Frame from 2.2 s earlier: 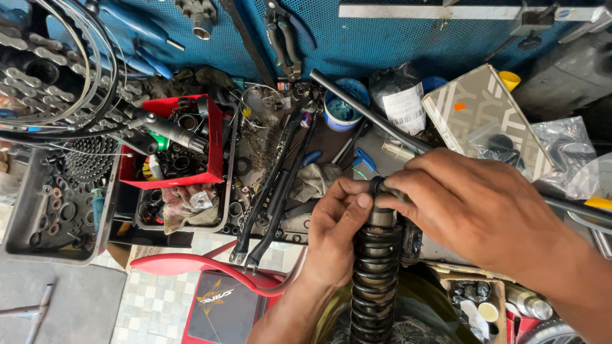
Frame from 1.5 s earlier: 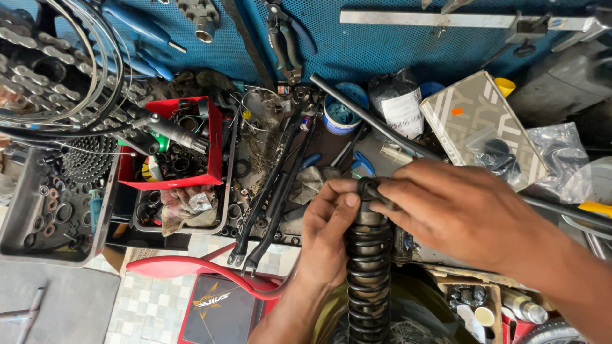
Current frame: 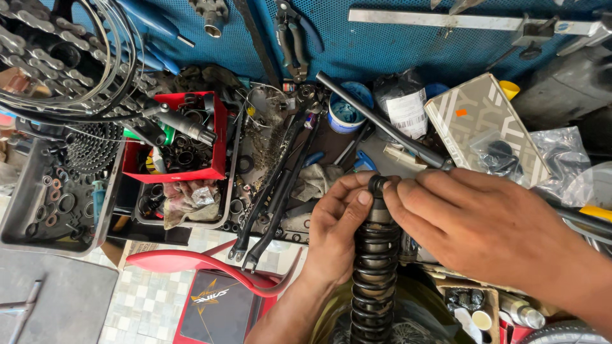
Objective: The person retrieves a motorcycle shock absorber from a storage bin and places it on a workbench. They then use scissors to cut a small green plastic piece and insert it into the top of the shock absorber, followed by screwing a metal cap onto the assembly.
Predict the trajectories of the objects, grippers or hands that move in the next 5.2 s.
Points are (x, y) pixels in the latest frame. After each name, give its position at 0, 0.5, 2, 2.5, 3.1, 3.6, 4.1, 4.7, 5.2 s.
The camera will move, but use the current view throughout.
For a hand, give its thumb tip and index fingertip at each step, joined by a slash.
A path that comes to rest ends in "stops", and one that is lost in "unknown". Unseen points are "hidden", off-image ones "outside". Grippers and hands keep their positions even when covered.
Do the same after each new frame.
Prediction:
small cylindrical metal bushing: hidden hidden (479, 204) (456, 222) (430, 241) (445, 225) (442, 226) (429, 231) (431, 235)
left hand: (367, 197)/(375, 180) (369, 199)/(372, 179) (356, 192)/(365, 192) (365, 194)/(375, 191) (371, 192)/(379, 186) (372, 194)/(382, 188) (375, 192)/(382, 186) (378, 193)/(383, 188) (379, 195)/(385, 190)
right hand: (425, 220)/(395, 188) (387, 199)/(421, 191) (425, 199)/(416, 187) (424, 202)/(396, 195) (434, 229)/(398, 195) (446, 220)/(401, 191) (444, 201)/(399, 187) (440, 229)/(399, 187) (421, 230)/(400, 188)

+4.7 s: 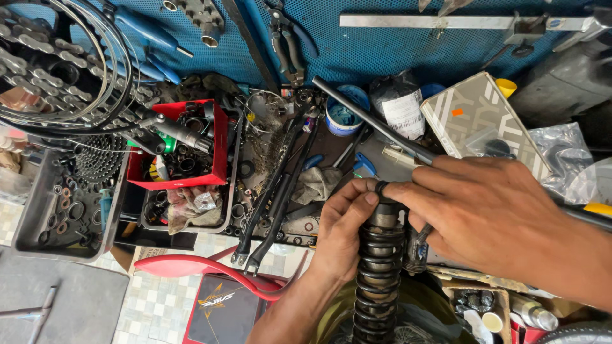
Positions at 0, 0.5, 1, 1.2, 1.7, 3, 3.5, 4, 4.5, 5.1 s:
small cylindrical metal bushing: (424, 233) (425, 237) (444, 243) (566, 229) (467, 232) (480, 240) (395, 207) (402, 210) (409, 206) (403, 205)
left hand: (372, 196)/(378, 191) (373, 198)/(380, 193) (373, 198)/(388, 189) (367, 198)/(387, 188) (363, 189)/(371, 190) (350, 201)/(364, 194) (367, 213)/(372, 201) (375, 219)/(381, 202) (380, 220)/(387, 203) (383, 216)/(392, 202)
right hand: (435, 232)/(393, 190) (415, 233)/(394, 191) (439, 232)/(407, 197) (505, 183)/(472, 163) (463, 242)/(475, 231) (454, 239)/(457, 223) (397, 223)/(408, 199) (409, 228)/(414, 205) (423, 227)/(412, 192) (433, 236)/(407, 205)

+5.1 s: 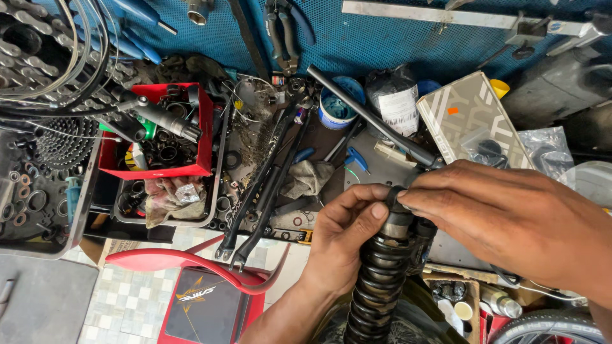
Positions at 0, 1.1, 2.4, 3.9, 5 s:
small cylindrical metal bushing: (404, 200) (419, 197) (412, 198) (415, 204) (409, 201)
right hand: (433, 230)/(409, 200) (428, 212)/(436, 197) (420, 225)/(425, 196) (422, 234)/(420, 194) (430, 235)/(414, 201)

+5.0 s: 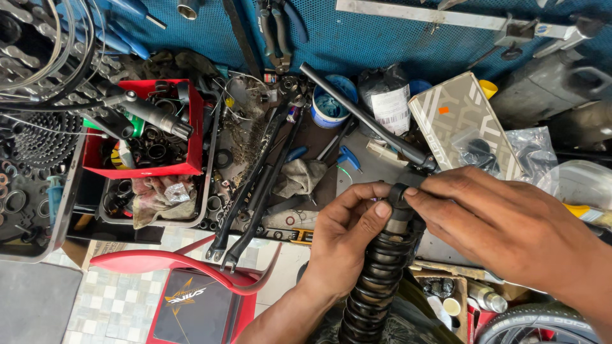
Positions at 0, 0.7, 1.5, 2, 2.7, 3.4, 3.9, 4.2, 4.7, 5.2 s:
black coil-spring shock absorber: (381, 269) (382, 268) (391, 269) (392, 270) (393, 272) (386, 271) (389, 271) (390, 272) (387, 271) (384, 271)
small cylindrical metal bushing: (407, 196) (408, 200) (421, 204) (423, 204) (425, 207) (445, 205) (423, 208) (422, 207) (415, 205) (411, 207)
left hand: (385, 209)/(391, 193) (384, 211)/(390, 196) (393, 212)/(398, 197) (395, 214)/(401, 198) (396, 219)/(402, 205) (394, 230)/(394, 200) (397, 230)/(396, 201) (399, 230)/(398, 201) (396, 230)/(396, 199) (393, 229)/(393, 200)
right hand: (428, 230)/(412, 197) (440, 218)/(418, 195) (429, 234)/(428, 204) (423, 226)/(439, 202) (422, 223)/(443, 209) (448, 222)/(460, 196) (425, 226)/(435, 203) (428, 230)/(434, 203) (422, 223)/(432, 202) (417, 228)/(423, 198)

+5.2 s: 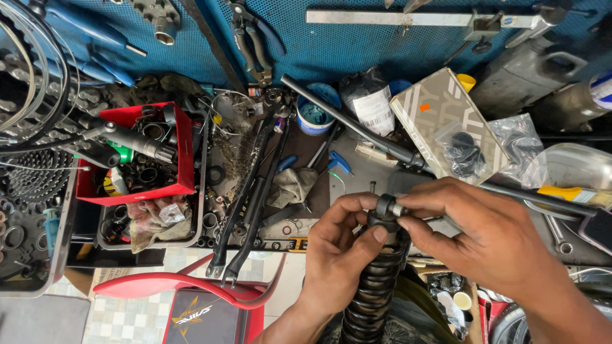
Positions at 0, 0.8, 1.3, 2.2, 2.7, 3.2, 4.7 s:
black coil-spring shock absorber: (377, 275) (379, 276) (379, 277) (381, 278) (388, 286) (388, 286) (381, 273)
small cylindrical metal bushing: (397, 209) (398, 211) (396, 212) (397, 218) (414, 227) (410, 226) (398, 208)
left hand: (382, 232)/(380, 203) (383, 236)/(382, 209) (383, 237)/(380, 209) (383, 242)/(380, 210) (394, 254)/(388, 221) (393, 255)/(384, 222) (385, 235)/(382, 206)
right hand: (405, 229)/(407, 200) (405, 225)/(420, 210) (407, 233)/(410, 212) (415, 226)/(417, 209) (420, 233)/(390, 200) (416, 234)/(395, 209) (397, 221)/(408, 197)

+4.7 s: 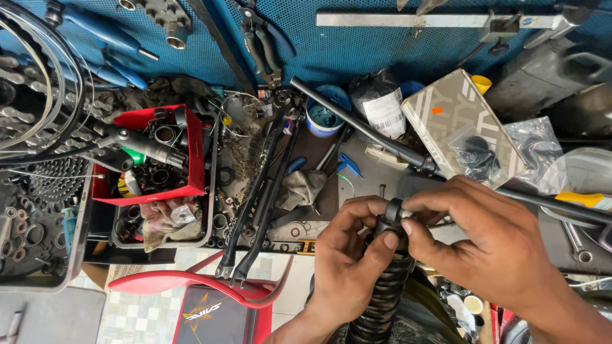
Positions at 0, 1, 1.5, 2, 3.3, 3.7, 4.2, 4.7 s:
black coil-spring shock absorber: (387, 280) (364, 272) (367, 269) (371, 268) (371, 269) (372, 268) stops
small cylindrical metal bushing: (405, 214) (454, 192) (435, 189) (459, 196) hidden hidden hidden hidden
left hand: (391, 240)/(389, 210) (347, 224)/(358, 198) (347, 218)/(365, 192) (357, 215)/(368, 193) (357, 213)/(369, 191) (359, 211)/(366, 192) (372, 216)/(376, 194) (375, 214)/(378, 194)
right hand: (404, 228)/(415, 204) (461, 193)/(448, 188) (435, 206)/(432, 185) (437, 207)/(429, 189) (407, 208)/(398, 191) (404, 212)/(388, 196) (420, 212)/(399, 190) (412, 203)/(393, 193)

